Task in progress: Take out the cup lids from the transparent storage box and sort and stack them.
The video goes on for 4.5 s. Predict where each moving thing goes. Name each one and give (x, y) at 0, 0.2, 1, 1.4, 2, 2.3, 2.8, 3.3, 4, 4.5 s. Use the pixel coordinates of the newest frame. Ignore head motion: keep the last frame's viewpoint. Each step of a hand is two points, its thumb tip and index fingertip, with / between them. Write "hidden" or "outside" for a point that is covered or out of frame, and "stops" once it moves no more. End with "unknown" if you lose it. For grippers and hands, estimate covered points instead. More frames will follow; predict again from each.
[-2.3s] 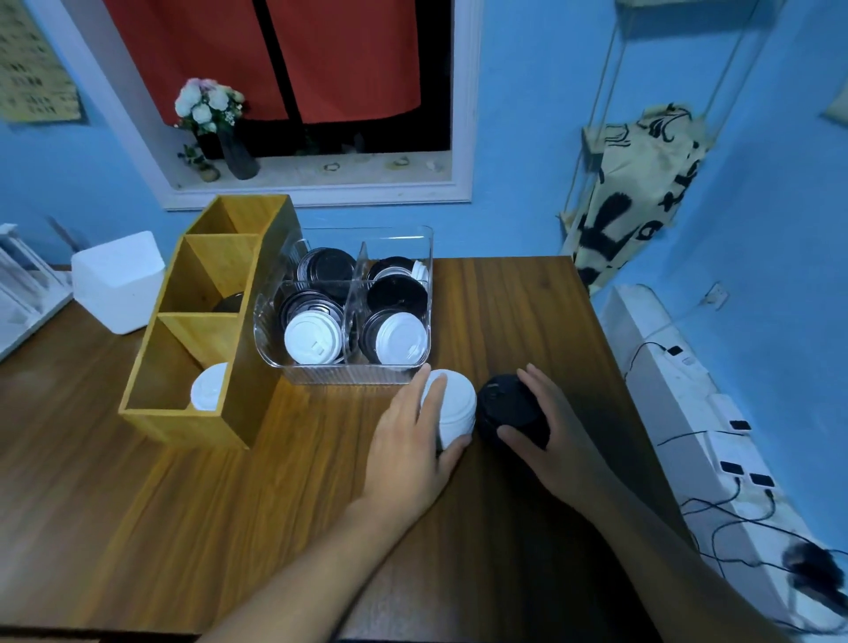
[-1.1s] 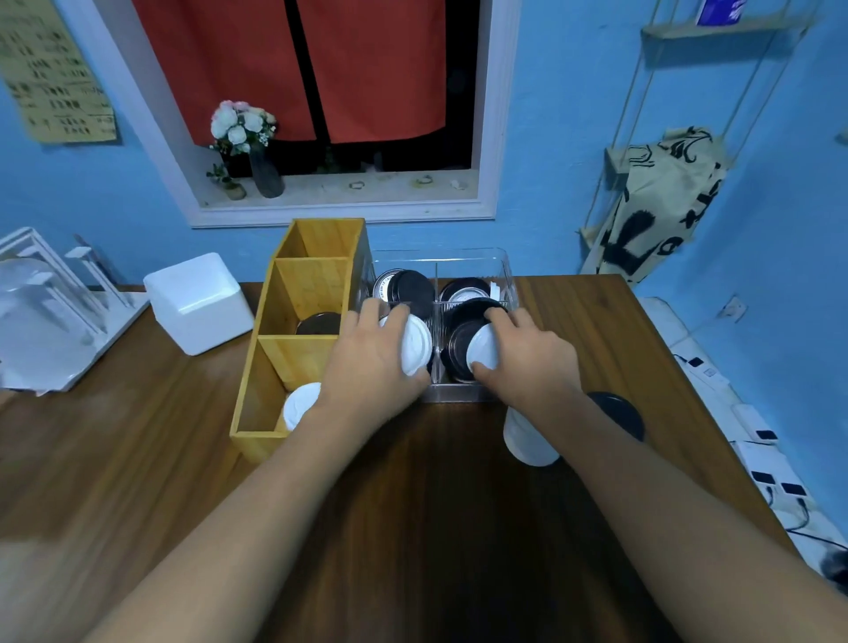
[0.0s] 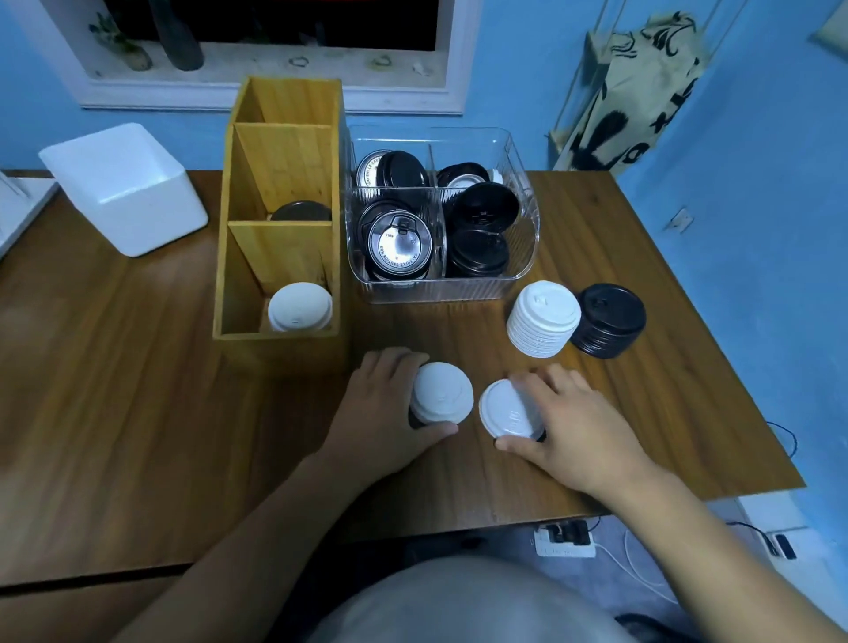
white cup lid: (510, 410) (511, 418) (501, 400) (457, 400) (454, 402) (446, 386) (443, 384) (419, 358) stops
black cup lid: (399, 243) (399, 243) (399, 243) (399, 243) (399, 243) (399, 243) (390, 230) (496, 396) stops
black cup lid: (477, 251) (477, 251) (477, 251) (477, 251) (477, 251) (477, 251) (477, 251) (477, 251) (466, 240) (567, 415)
left hand: (456, 426)/(426, 356) (443, 427)/(433, 351) (452, 431)/(443, 354) (455, 432)/(440, 347) (459, 436)/(445, 359) (450, 414)/(432, 344) (447, 410)/(427, 338) (419, 395)/(395, 329) (420, 396)/(401, 335) (432, 403)/(422, 346)
right hand: (498, 439)/(509, 370) (503, 461)/(508, 373) (501, 433)/(496, 366) (456, 432)/(445, 365) (443, 432)/(440, 376) (414, 276)/(414, 246) (382, 259)/(389, 192) (513, 426)/(465, 360) (449, 255)/(458, 210) (561, 459)/(543, 374)

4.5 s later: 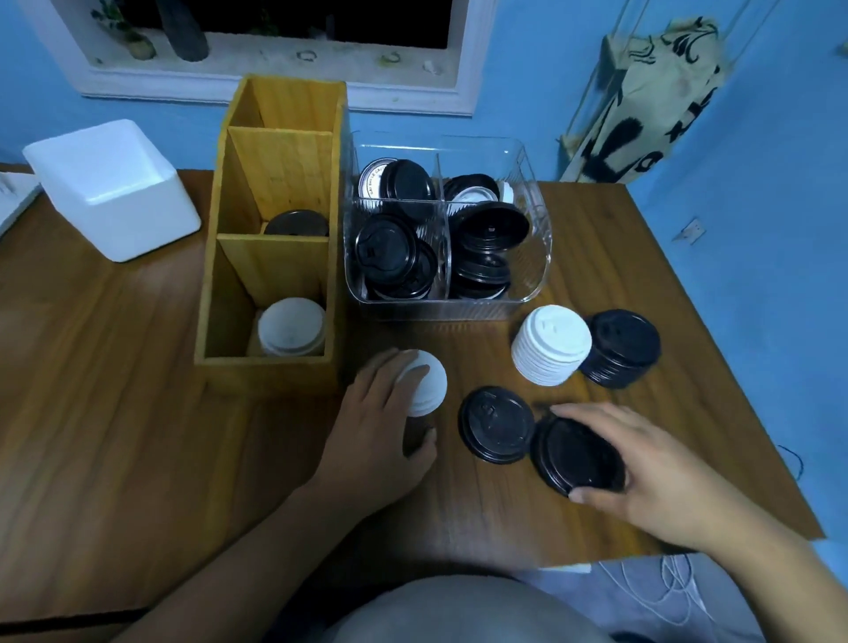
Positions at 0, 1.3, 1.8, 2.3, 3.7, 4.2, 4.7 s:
black cup lid: (497, 424) (485, 438) hidden hidden hidden hidden hidden
black cup lid: (575, 456) (513, 437) (501, 437) (495, 434) (502, 429) stops
black cup lid: (490, 227) (490, 227) (490, 227) (490, 227) (568, 336) (579, 464) (579, 445)
left hand: (430, 434)/(422, 372) (513, 478)/(484, 384) (503, 485)/(484, 377) (500, 473)/(483, 380) (513, 465)/(489, 384) (509, 471)/(485, 393) (511, 473)/(483, 380)
right hand: (567, 504)/(551, 412) (497, 477)/(497, 397) (486, 461)/(486, 395) (482, 454)/(484, 392) (608, 354)/(598, 337) (637, 508)/(592, 437) (553, 476)/(567, 410)

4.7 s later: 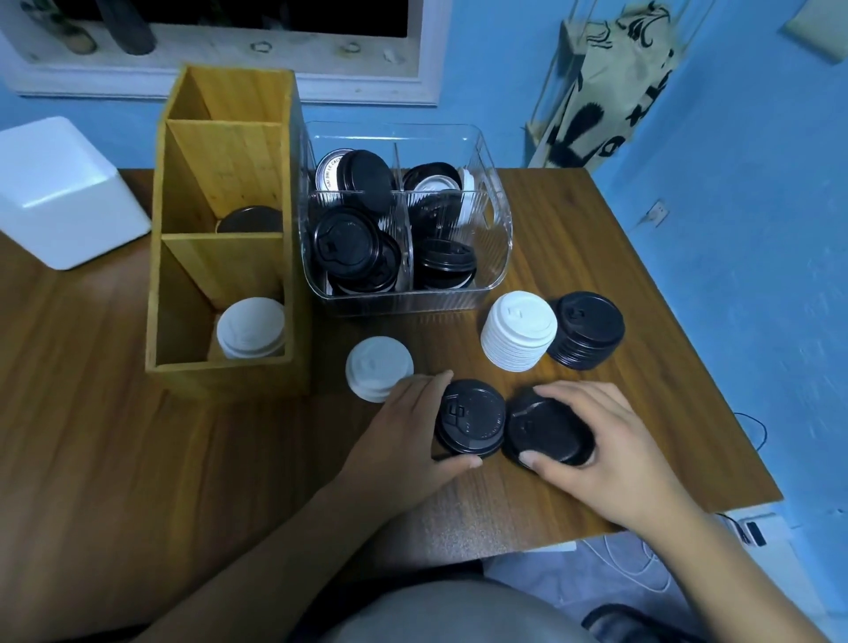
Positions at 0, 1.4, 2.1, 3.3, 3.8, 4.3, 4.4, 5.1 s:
black cup lid: (546, 427) (476, 416) (472, 411) (477, 410) (476, 413) (462, 414) (455, 413) hidden
black cup lid: (444, 257) (444, 257) (451, 238) (567, 432) (555, 435) (518, 423) (501, 422) (473, 413)
right hand: (522, 460)/(534, 394) (473, 334)/(478, 318) (462, 254)/(462, 228) (556, 457)/(577, 388) (531, 457)/(563, 392) (503, 459)/(513, 386) (490, 457)/(489, 384) (464, 448)/(459, 375)

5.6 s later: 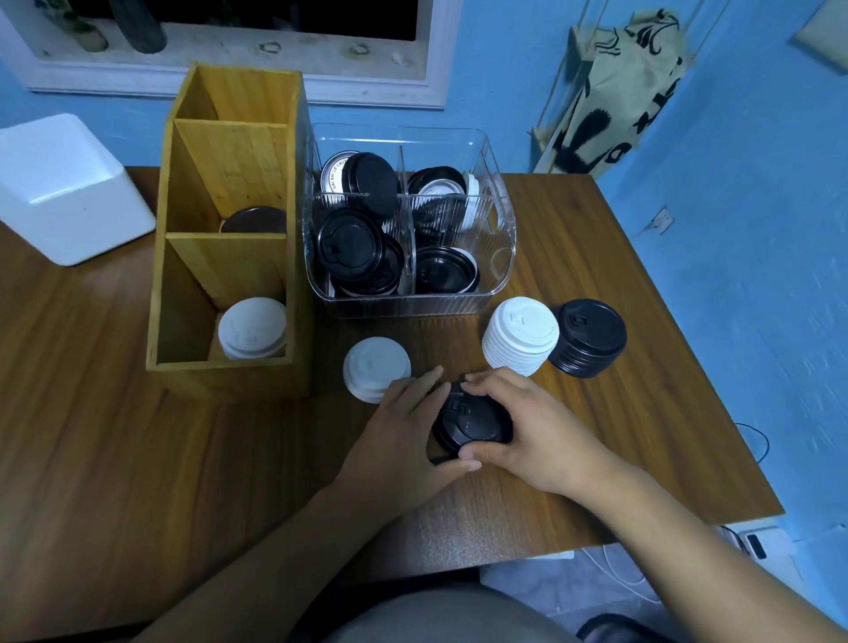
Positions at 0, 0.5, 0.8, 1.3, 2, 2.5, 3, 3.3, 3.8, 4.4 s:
black cup lid: (445, 270) (445, 270) (434, 271) (525, 346) (552, 444) (469, 409) (466, 411) (458, 410) (481, 408) (524, 407)
left hand: (481, 463)/(445, 390) (481, 456)/(452, 373) (480, 456)/(451, 366) (478, 453)/(450, 371) (475, 458)/(446, 374) (475, 456)/(435, 361) (475, 451)/(435, 358) (469, 449)/(435, 357) (481, 461)/(448, 365) (481, 468)/(451, 374)
right hand: (458, 453)/(462, 386) (459, 279)/(454, 261) (425, 284)/(433, 276) (548, 302)/(526, 313) (533, 477)/(547, 405) (454, 447)/(454, 376) (454, 447)/(449, 373) (439, 452)/(440, 365) (464, 442)/(464, 365) (505, 434)/(509, 366)

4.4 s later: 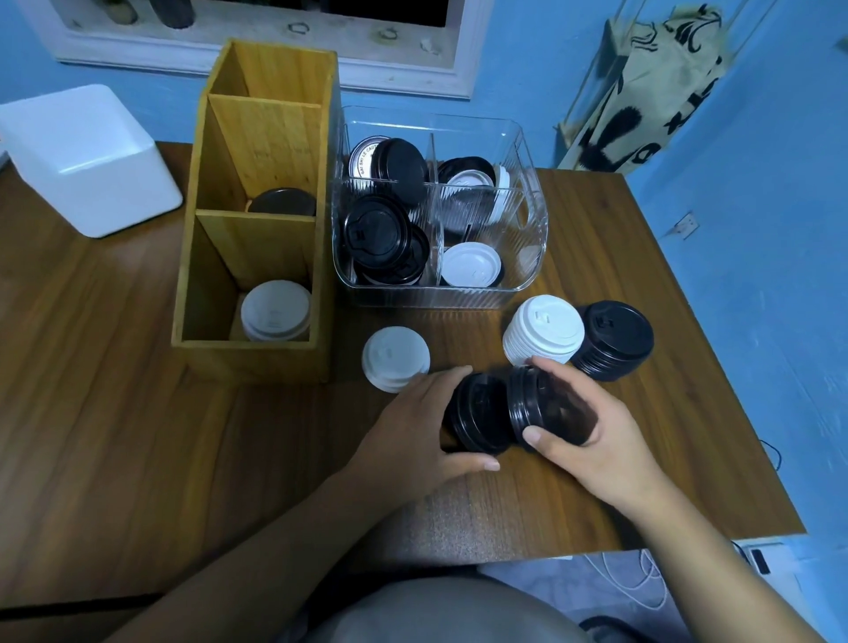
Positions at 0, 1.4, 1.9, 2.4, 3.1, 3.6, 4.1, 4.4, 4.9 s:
black cup lid: (546, 407) (489, 427) (490, 432) (484, 416) stops
white cup lid: (470, 265) (470, 265) (470, 265) (470, 265) (456, 268) (509, 283) (566, 424) (557, 429) (556, 443)
left hand: (498, 466)/(472, 369) (492, 480)/(470, 380) (492, 473)/(483, 391) (495, 460)/(472, 376) (496, 453)/(471, 365) (471, 430)/(443, 362) (414, 395)/(391, 334) (415, 393)/(385, 337) (421, 404)/(386, 336)
right hand: (525, 433)/(532, 365) (474, 474)/(475, 382) (474, 455)/(478, 381) (484, 367)/(481, 333) (478, 276)/(478, 282) (537, 275)/(533, 277) (603, 398)/(590, 394) (552, 453)/(557, 392) (557, 481)/(567, 393)

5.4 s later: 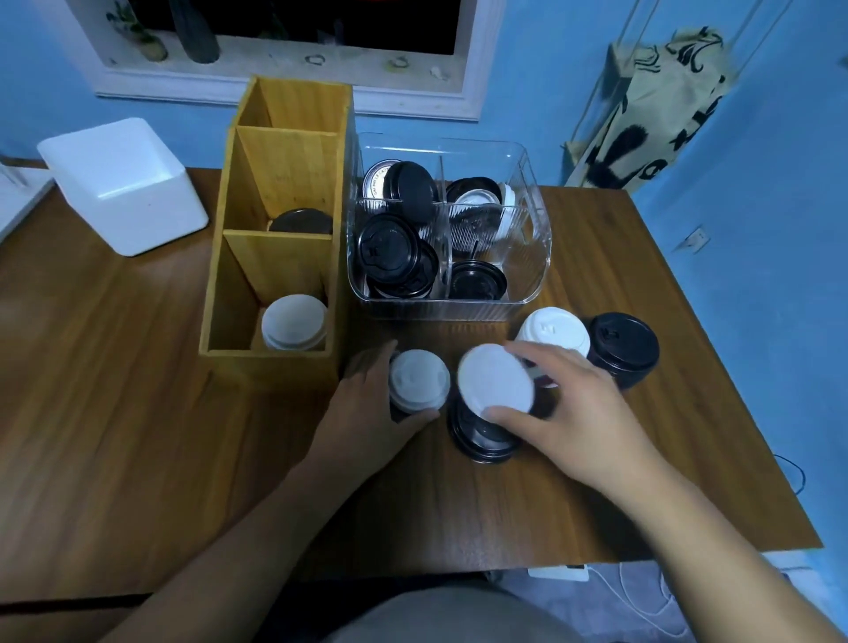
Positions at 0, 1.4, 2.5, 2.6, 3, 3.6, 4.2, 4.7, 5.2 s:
white cup lid: (496, 381) (426, 384) (423, 379) stops
black cup lid: (388, 248) (388, 248) (388, 248) (385, 249) (402, 245) (501, 414) (516, 421) (502, 432) (498, 439)
left hand: (437, 409)/(394, 336) (434, 415)/(392, 328) (430, 406)/(403, 338) (428, 403)/(401, 334) (435, 405)/(396, 324) (473, 455)/(458, 383) (498, 477)/(475, 376) (504, 479)/(475, 379) (503, 482)/(477, 395)
right hand: (486, 419)/(498, 348) (433, 399)/(399, 350) (395, 262)/(383, 233) (383, 257)/(364, 213) (421, 229)/(397, 219) (507, 445)/(506, 410) (505, 457)/(511, 394) (476, 464)/(499, 397) (476, 453)/(490, 402)

